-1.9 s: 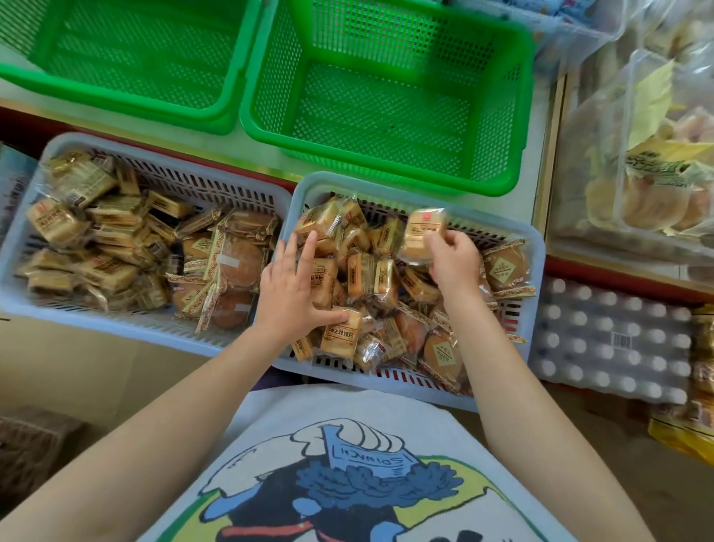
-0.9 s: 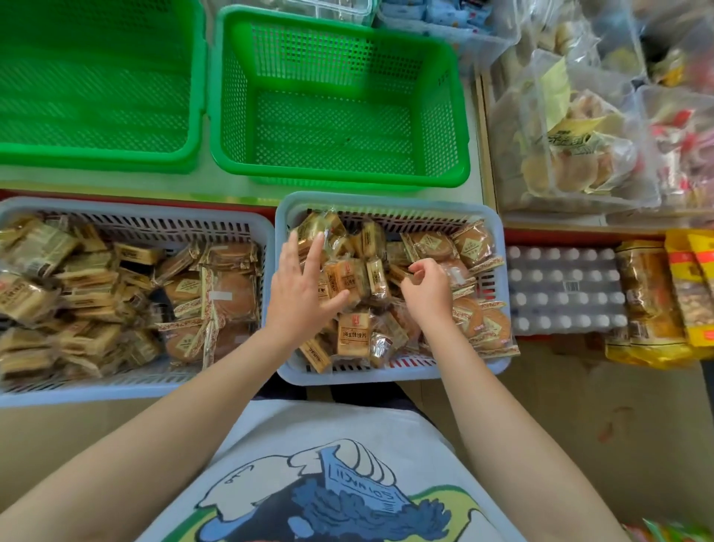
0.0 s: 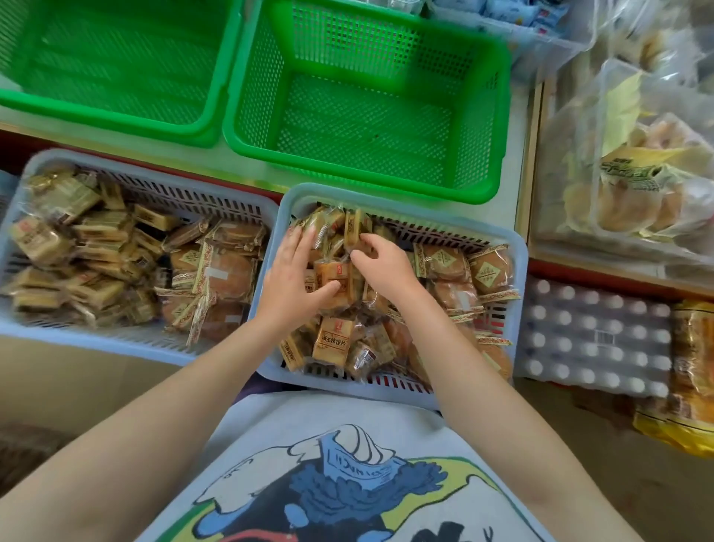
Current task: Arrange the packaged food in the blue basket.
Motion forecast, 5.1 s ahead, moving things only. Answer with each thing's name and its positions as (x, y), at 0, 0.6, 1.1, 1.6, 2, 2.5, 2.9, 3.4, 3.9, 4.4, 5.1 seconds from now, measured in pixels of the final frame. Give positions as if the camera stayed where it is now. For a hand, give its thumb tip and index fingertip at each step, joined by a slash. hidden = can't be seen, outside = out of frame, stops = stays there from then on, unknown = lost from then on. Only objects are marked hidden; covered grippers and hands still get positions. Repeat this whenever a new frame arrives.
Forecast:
wrapped round pancake: (442, 263) (437, 261) (463, 261) (460, 265) (458, 268) (458, 268) (458, 268) (458, 268) (458, 268) (458, 268) hidden
wrapped square cake: (405, 263) (405, 263) (405, 263) (405, 263) (401, 264) (414, 254) (378, 250) (292, 287) (306, 276) (304, 281) (304, 281)
wrapped round pancake: hidden hidden hidden hidden hidden hidden hidden hidden hidden (430, 349) (417, 296)
left hand: (338, 278)/(310, 224) (401, 302)/(408, 261) (393, 298)/(388, 275) (388, 291)/(390, 266) (367, 294)/(335, 235) (356, 291)/(331, 239) (286, 264)/(295, 253) (288, 278)/(276, 263) (309, 279)/(299, 249) (390, 342)/(405, 303) (385, 350)/(390, 294)
right hand: (355, 248)/(363, 231) (443, 267)/(445, 247) (467, 285)/(473, 253) (426, 292)/(449, 278) (413, 281)/(411, 250) (410, 265)/(432, 239) (393, 258)/(380, 267) (335, 276)/(322, 281) (407, 307)/(403, 302) (436, 347)/(435, 313) (427, 294)/(447, 264)

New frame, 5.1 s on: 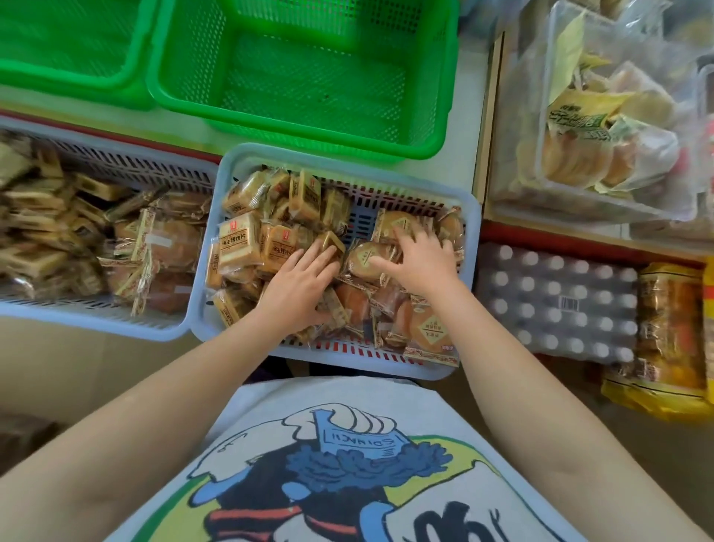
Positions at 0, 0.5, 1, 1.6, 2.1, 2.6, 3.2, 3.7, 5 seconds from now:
wrapped round pancake: (353, 304) (353, 304) (349, 300) (436, 233) (435, 230) (435, 230) (435, 230) (435, 230) hidden
wrapped round pancake: (368, 260) (367, 260) (367, 260) (367, 260) (367, 260) (367, 260) (365, 256) (394, 263) hidden
left hand: (332, 314)/(338, 258) (328, 309)/(328, 254) (323, 298)/(324, 257) (319, 305)/(323, 257) (256, 289)/(209, 226) (263, 302)/(228, 238) (278, 260)/(271, 205) (286, 256)/(265, 206) outside
right hand: (374, 255)/(399, 227) (385, 270)/(377, 283) (351, 308)/(355, 316) (432, 272)/(435, 276) (299, 315)/(347, 292) (285, 312)/(336, 298) (343, 282)/(349, 251) (376, 289)/(391, 260) (11, 191)/(24, 199)

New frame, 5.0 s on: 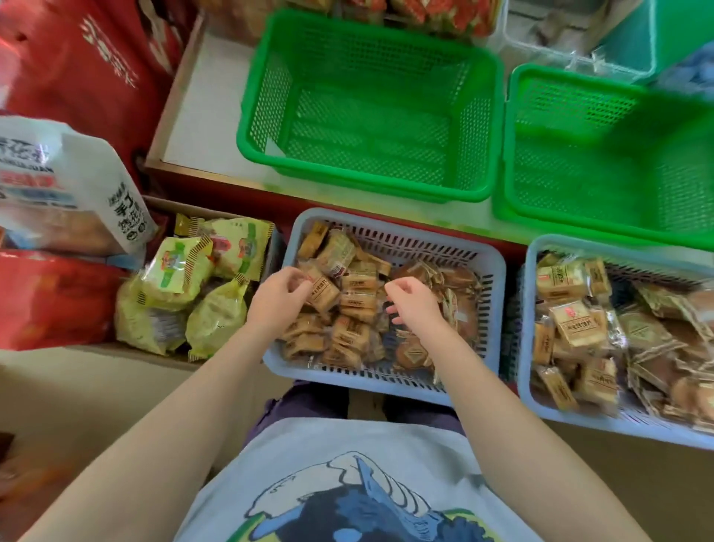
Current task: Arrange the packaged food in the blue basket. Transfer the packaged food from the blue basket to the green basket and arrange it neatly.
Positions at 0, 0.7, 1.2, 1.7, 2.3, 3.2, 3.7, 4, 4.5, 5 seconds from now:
pair of wrapped square cakes: (360, 279) (359, 273) (392, 251) (334, 82) (323, 92) (299, 79) stops
wrapped square cake: (314, 239) (314, 239) (314, 239) (314, 239) (314, 239) (314, 239) (314, 239) (317, 234) (317, 211) (351, 106)
wrapped square cake: (336, 253) (336, 253) (336, 253) (336, 253) (336, 253) (336, 253) (336, 253) (343, 239) (359, 221) (358, 134)
left hand: (310, 279)/(305, 275) (336, 247)/(314, 253) (332, 245)/(311, 245) (340, 78)/(342, 94) (260, 103)/(243, 68) (267, 105)/(243, 69) (304, 220)/(310, 220) (309, 250)/(314, 222) (306, 211)/(302, 201) (338, 92)/(335, 98)
right hand: (389, 284)/(387, 288) (351, 265)/(376, 266) (395, 241)/(401, 238) (342, 84)/(337, 65) (320, 83)/(346, 90) (303, 56)/(318, 70) (347, 249)/(361, 240) (328, 241)/(353, 225) (368, 219)/(359, 210) (370, 127)/(372, 128)

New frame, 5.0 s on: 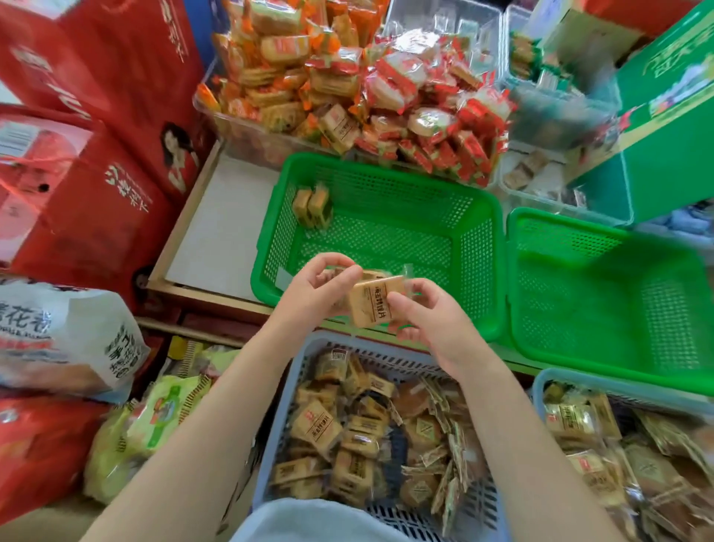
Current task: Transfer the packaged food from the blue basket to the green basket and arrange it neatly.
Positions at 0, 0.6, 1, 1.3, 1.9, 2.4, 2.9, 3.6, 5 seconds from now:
wrapped square cake: (371, 277) (354, 229) (331, 214) stops
wrapped square cake: (377, 302) (360, 219) (346, 215) stops
wrapped square cake: hidden hidden (308, 386) (308, 386) (316, 400) (307, 397) (369, 307) (360, 216) (360, 219)
wrapped square cake: hidden hidden (347, 367) (347, 367) (357, 373) (378, 387) (381, 303) (375, 216) (374, 221)
wrapped square cake: hidden hidden hidden hidden hidden hidden (317, 398) (317, 398) (319, 420)
left hand: (362, 272)/(356, 269) (310, 267)/(261, 233) (311, 271)/(260, 234) (291, 296)/(283, 293) (319, 450)/(298, 420) (307, 387)/(306, 383) (374, 277)/(366, 287) (312, 291)/(272, 257) (330, 437)/(313, 423)
right hand: (390, 296)/(390, 292) (363, 211)/(389, 223) (338, 213)/(356, 217) (359, 242)/(354, 248) (354, 378)/(366, 367) (391, 382)/(387, 378) (393, 286)/(388, 273) (363, 214)/(387, 200) (366, 447)/(372, 424)

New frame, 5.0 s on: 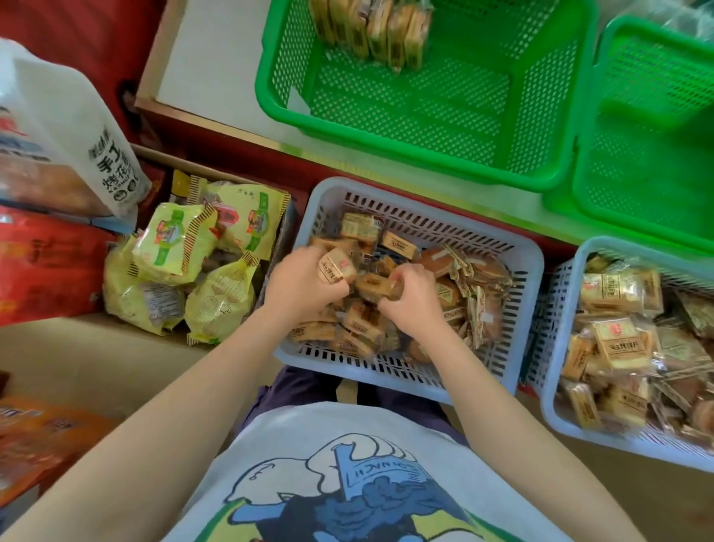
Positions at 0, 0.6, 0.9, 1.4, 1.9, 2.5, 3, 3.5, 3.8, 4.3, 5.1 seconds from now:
wrapped square cake: (336, 267) (415, 129) (411, 88) (437, 28) (435, 38) stops
wrapped square cake: (376, 287) (452, 115) (425, 68) (456, 31) (455, 45) stops
wrapped square cake: hidden hidden (330, 247) (330, 247) (330, 247) (341, 246) (334, 258) (419, 177) (436, 123) (471, 49) (472, 53)
wrapped square cake: hidden hidden (385, 281) (385, 281) (385, 281) (378, 282) (383, 255) (433, 152) (449, 88) (493, 45) (493, 57)
left hand: (346, 283)/(329, 269) (428, 64)/(451, 91) (419, 49)/(409, 46) (327, 103)/(303, 66) (329, 98)/(308, 74) (340, 238)/(337, 241) (359, 260)/(349, 251) (430, 149)/(409, 124) (418, 80)/(402, 85) (384, 104)/(361, 111) (331, 243)/(335, 219)
right hand: (383, 299)/(391, 279) (490, 83)/(464, 89) (440, 59)/(443, 51) (430, 28)/(468, 36) (442, 52)/(429, 62) (376, 295)/(395, 255) (383, 256)/(393, 248) (449, 145)/(438, 161) (464, 84)/(456, 102) (468, 43)/(496, 45) (381, 223)/(375, 233)

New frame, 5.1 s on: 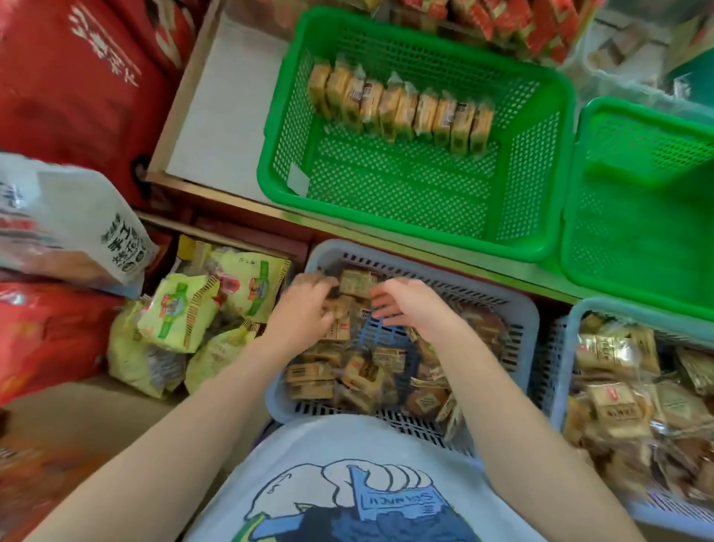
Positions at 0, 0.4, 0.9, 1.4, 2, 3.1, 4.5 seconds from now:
wrapped square cake: (337, 306) (333, 300) (311, 299) (323, 292) (437, 220) (501, 126) (501, 151)
wrapped square cake: (338, 327) (338, 327) (331, 327) (398, 312) (451, 203) (520, 127) (517, 156)
wrapped square cake: hidden hidden hidden (336, 329) (336, 329) (336, 329) (365, 339)
left hand: (329, 305)/(333, 280) (330, 309)/(323, 301) (304, 292)/(312, 293) (329, 291)/(319, 279) (451, 196)/(426, 190) (383, 202)/(369, 220) (320, 362)/(320, 350)
right hand: (377, 287)/(372, 294) (339, 335)/(356, 328) (341, 327)/(354, 323) (408, 300)/(404, 297) (475, 193)/(460, 188) (501, 121)/(520, 124) (371, 347)/(378, 346)

